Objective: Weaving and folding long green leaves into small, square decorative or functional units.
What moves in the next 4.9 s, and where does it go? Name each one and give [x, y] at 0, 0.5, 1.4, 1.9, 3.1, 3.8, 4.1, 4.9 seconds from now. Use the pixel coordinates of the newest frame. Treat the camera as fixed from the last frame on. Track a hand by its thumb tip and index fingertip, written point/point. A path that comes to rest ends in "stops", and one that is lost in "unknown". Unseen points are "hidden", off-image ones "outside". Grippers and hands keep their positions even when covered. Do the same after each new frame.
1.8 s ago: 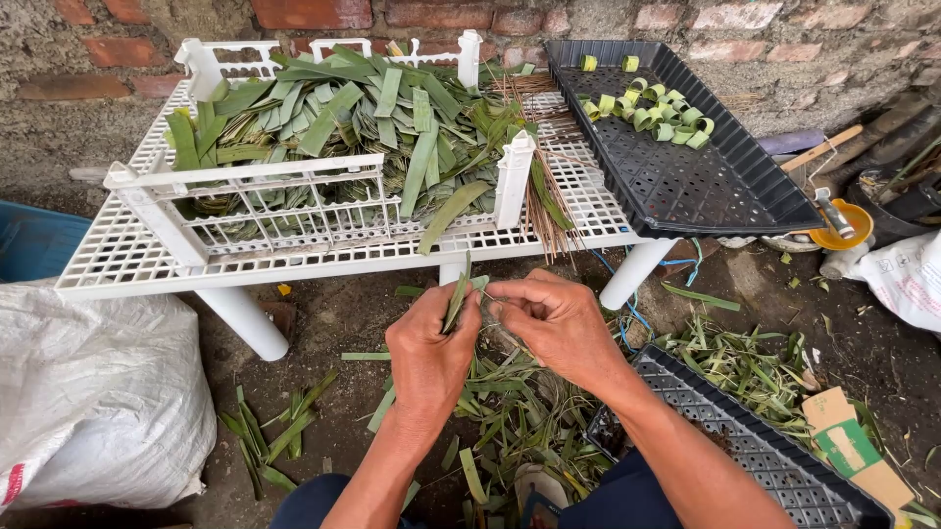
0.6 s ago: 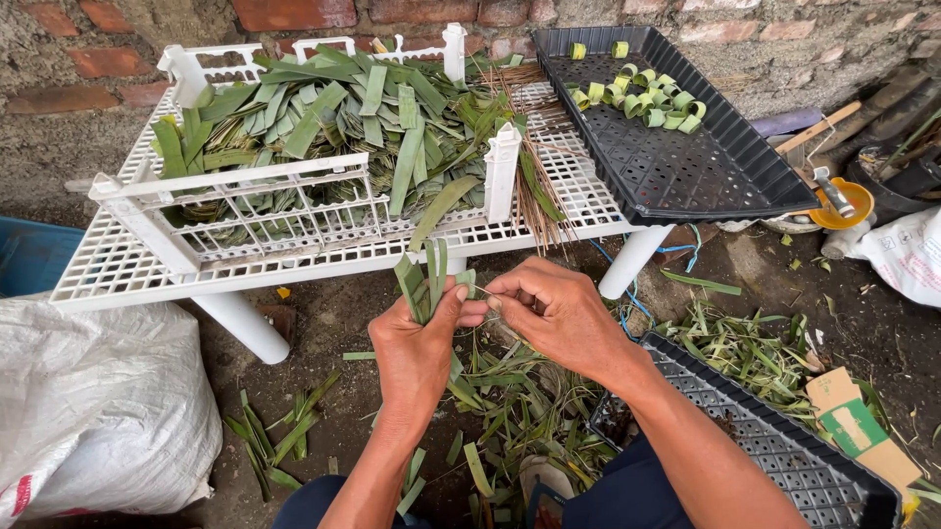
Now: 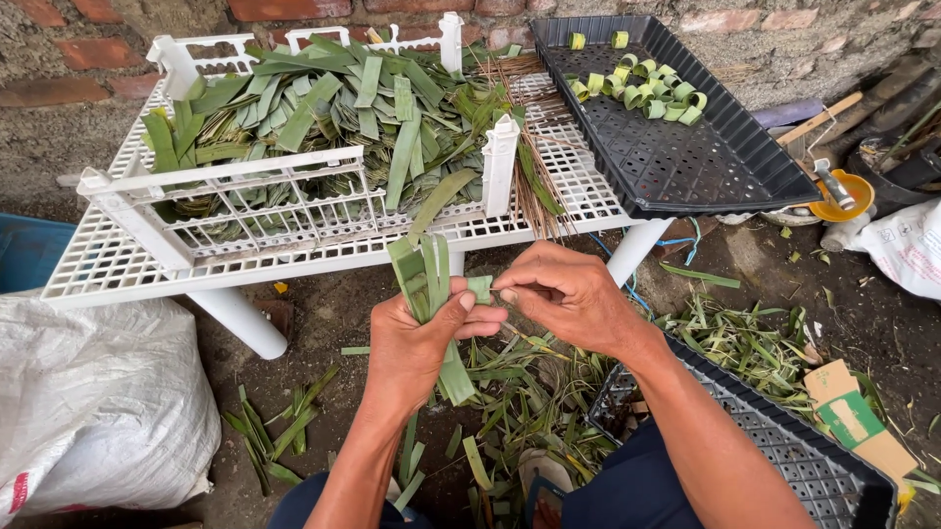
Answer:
bunch of green leaf strips: [428, 291] [432, 291] [423, 291] [430, 289] [444, 293] [399, 289] [422, 285] [451, 307]
green leaf strip ring: [479, 289] [480, 292] [472, 287] [478, 290] [477, 280] [445, 273] [474, 278] hidden
left hand: [473, 298]/[478, 285] [472, 300]/[479, 289] [460, 299]/[470, 281] [467, 303]/[475, 287] [475, 296]/[476, 284] [441, 279]/[443, 270] [469, 287]/[470, 274] [465, 285]/[477, 271]
right hand: [509, 290]/[495, 288] [504, 286]/[488, 285] [497, 285]/[482, 282] [495, 287]/[483, 281] [490, 292]/[482, 286] [492, 278]/[481, 276] [486, 279]/[485, 281] [525, 257]/[519, 233]

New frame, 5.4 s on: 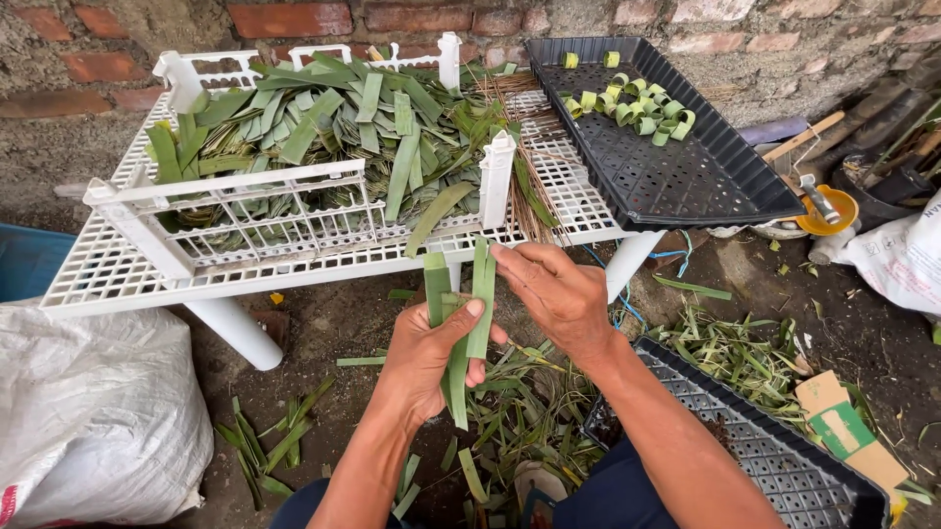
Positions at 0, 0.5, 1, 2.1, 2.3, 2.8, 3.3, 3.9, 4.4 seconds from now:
bunch of green leaf strips: [451, 326] [459, 338] [444, 342] [412, 302] [412, 305] [422, 305] [424, 305] [432, 309] [443, 316]
green leaf strip: [481, 298] [482, 304] [503, 309] [469, 297] [472, 301] [481, 306] [479, 304] [487, 322] [498, 331]
left hand: [479, 307]/[496, 308] [478, 309]/[497, 323] [442, 291]/[479, 297] [451, 301]/[446, 272] [450, 302]/[445, 278] [457, 304]/[470, 287] [479, 307]/[464, 300] [482, 322]/[477, 317] [494, 331]/[489, 331]
right hand: [506, 264]/[491, 247] [499, 266]/[486, 244] [519, 258]/[498, 254] [474, 302]/[467, 291] [476, 298]/[467, 288] [481, 300]/[483, 276] [491, 295]/[494, 298] [500, 316]/[496, 312] [509, 332]/[502, 317]

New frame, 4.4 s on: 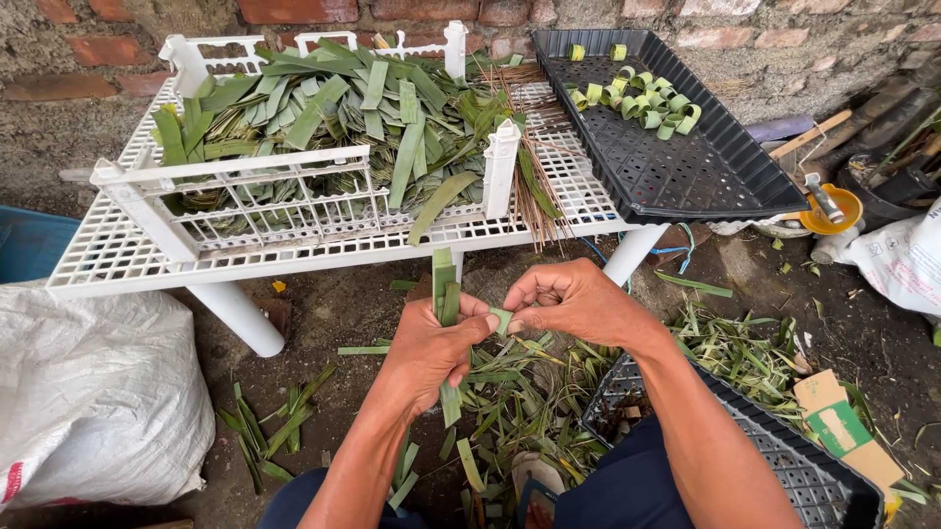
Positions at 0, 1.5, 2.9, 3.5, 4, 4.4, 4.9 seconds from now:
bunch of green leaf strips: [445, 304] [416, 288] [404, 291] [382, 295] [392, 309] stops
green leaf strip: [500, 320] [469, 282] [449, 283] [438, 285] [448, 290] stops
thin wooden pin stick: hidden [479, 295] hidden [452, 295] hidden hidden hidden
left hand: [496, 320]/[491, 320] [473, 290]/[464, 277] [440, 286]/[445, 282] [435, 292]/[437, 281] [442, 303]/[448, 285] [444, 302]/[450, 289] [444, 305]/[452, 293]
right hand: [511, 321]/[504, 306] [495, 306]/[477, 280] [477, 308]/[455, 284] [469, 296]/[449, 281] [480, 290]/[455, 284] stops

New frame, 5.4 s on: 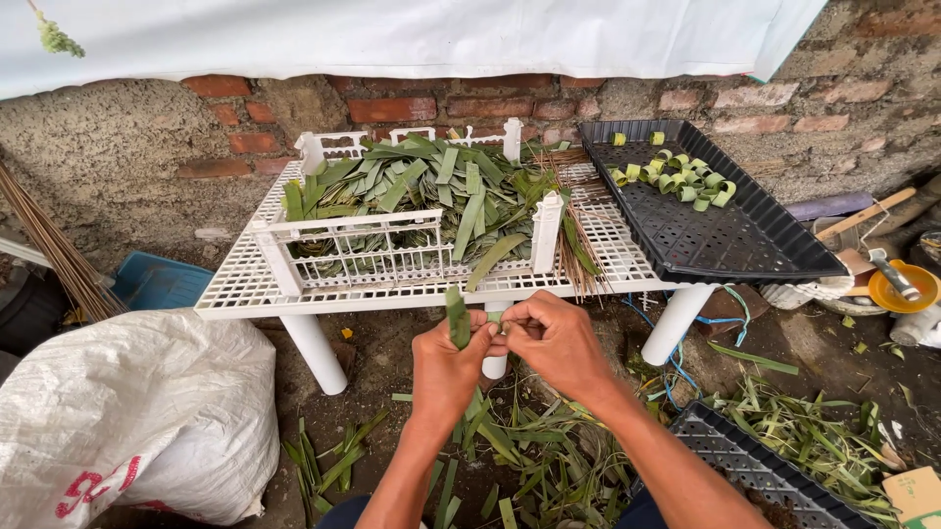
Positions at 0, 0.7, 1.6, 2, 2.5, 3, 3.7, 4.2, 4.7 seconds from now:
bunch of green leaf strips: [460, 325] [428, 323] [459, 314] [461, 325] [438, 335] [419, 332] [405, 310] [412, 304] [446, 295]
green leaf strip: [496, 320] [471, 310] [496, 296] [506, 296] [519, 283] [668, 232] hidden hidden hidden
left hand: [495, 327]/[495, 320] [468, 315]/[470, 312] [501, 301]/[501, 298] [499, 299]/[503, 290] [463, 294]/[470, 282] [397, 289]/[423, 281] [377, 275]/[397, 259] [392, 276]/[421, 264] [419, 269]/[463, 258]
right hand: [509, 330]/[503, 324] [491, 319]/[488, 313] [506, 302]/[504, 309] [517, 289]/[513, 302] [532, 282]/[528, 294] [680, 204]/[697, 202] [456, 385]/[469, 372] unknown

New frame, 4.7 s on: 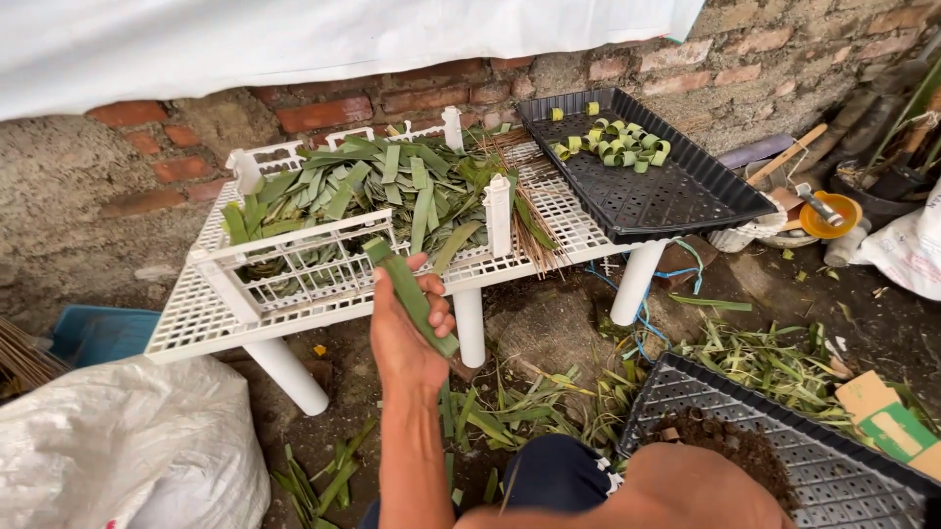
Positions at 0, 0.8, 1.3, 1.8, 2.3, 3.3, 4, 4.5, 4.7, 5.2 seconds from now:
bunch of green leaf strips: [412, 298] [428, 311] [446, 304] [441, 312] [430, 318] [423, 299] [402, 285] [426, 296] [438, 298] [453, 306]
green leaf strip: hidden hidden hidden hidden hidden [451, 300] [429, 281] [461, 302] [472, 305] [493, 320]
left hand: [380, 277]/[423, 258] [442, 304]/[449, 295] [464, 293]/[468, 294] [461, 294]/[462, 295] [447, 298]/[452, 299] [452, 300]/[453, 307] [425, 277]/[430, 285] [460, 292]/[462, 300] [470, 298]/[473, 307] [485, 312]/[490, 316]
right hand: [512, 518]/[453, 489] [472, 272]/[466, 250] [477, 289]/[469, 251] [477, 297]/[462, 264] [470, 303]/[457, 270] [480, 287]/[478, 257] [628, 339]/[613, 316] [498, 292]/[494, 263] [495, 291]/[486, 259] [496, 285]/[485, 274]

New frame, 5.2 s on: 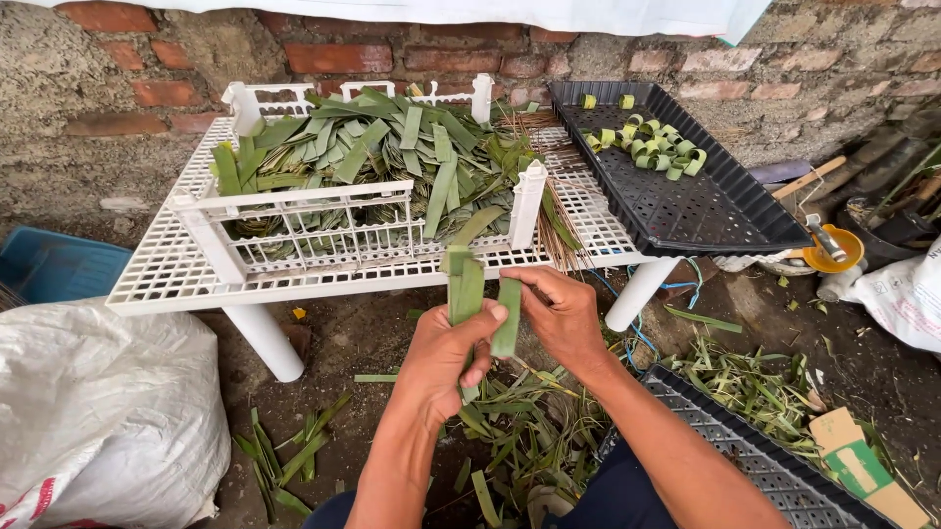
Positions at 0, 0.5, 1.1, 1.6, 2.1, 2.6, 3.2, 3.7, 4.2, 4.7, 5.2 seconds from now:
bunch of green leaf strips: [465, 297] [442, 318] [471, 297] [471, 293] [458, 292] [455, 290] [467, 291] [459, 297] [465, 293] [463, 290] [448, 281]
green leaf strip: [506, 317] [468, 282] [506, 318] [522, 294] [510, 302] [508, 306] [511, 314] [504, 319] [500, 313] [505, 314] [498, 298]
left hand: [500, 308]/[503, 313] [461, 298]/[471, 301] [503, 307]/[510, 319] [498, 303]/[509, 305] [486, 299]/[486, 278] [487, 304]/[492, 287] [496, 299]/[501, 303] [498, 305]/[490, 319] [493, 305]/[493, 318] [500, 309]/[495, 315] [499, 293]/[497, 295]
right hand: [513, 280]/[503, 265] [514, 286]/[514, 256] [523, 281]/[510, 262] [520, 278]/[513, 259] [505, 296]/[498, 287] [503, 297]/[497, 288] [506, 302]/[512, 294] [512, 307]/[507, 304] [509, 309]/[505, 306] [518, 298]/[507, 290] [530, 290]/[521, 279]

